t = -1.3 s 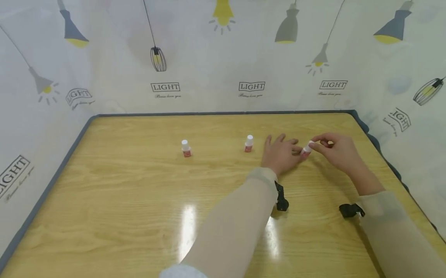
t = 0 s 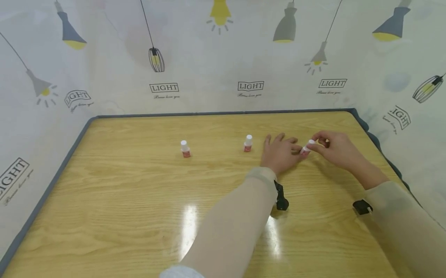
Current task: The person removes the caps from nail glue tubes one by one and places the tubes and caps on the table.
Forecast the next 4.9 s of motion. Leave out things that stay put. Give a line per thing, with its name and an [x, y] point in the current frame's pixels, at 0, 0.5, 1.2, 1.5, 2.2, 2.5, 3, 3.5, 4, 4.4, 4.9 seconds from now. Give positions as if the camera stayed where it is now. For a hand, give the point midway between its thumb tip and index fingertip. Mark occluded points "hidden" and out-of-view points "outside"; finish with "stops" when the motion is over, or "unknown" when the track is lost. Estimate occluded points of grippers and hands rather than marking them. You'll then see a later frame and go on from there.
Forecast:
white glue cap with brush: [311, 143] [311, 143] [310, 143] [310, 143] [313, 141] [317, 138] [323, 136] [319, 137] [321, 134] [328, 130] [326, 137]
right hand: [305, 144] [306, 142] [307, 144] [306, 143] [309, 142] [313, 139] [319, 136] [315, 137] [317, 134] [323, 129] [321, 137]

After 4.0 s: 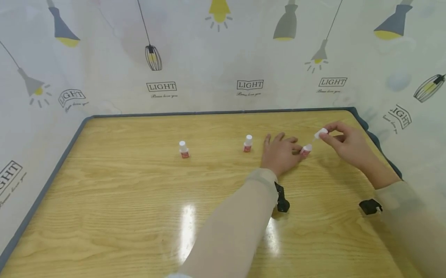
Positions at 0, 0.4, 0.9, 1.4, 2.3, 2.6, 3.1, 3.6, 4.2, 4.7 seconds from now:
white glue cap with brush: [321, 134] [329, 130] [326, 137] [315, 148] [314, 151] stops
left hand: [303, 152] [303, 152] [303, 152] [303, 152] [302, 152] [301, 153] [300, 149] [301, 146] [248, 128] [245, 139]
right hand: [317, 133] [323, 129] [321, 137] [309, 148] [308, 152] [308, 152] [314, 140] [304, 117] [258, 115] [247, 125]

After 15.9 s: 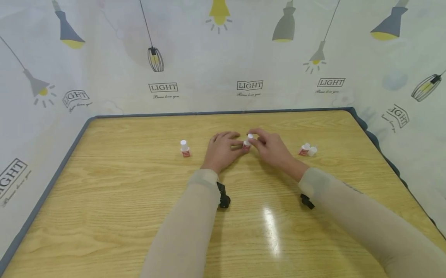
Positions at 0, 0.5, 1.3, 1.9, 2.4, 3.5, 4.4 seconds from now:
white glue cap with brush: [250, 137] [252, 134] [252, 130] [253, 128] [265, 127] [263, 140] [257, 146]
right hand: [247, 137] [249, 134] [250, 128] [251, 126] [264, 128] [260, 139] [254, 148]

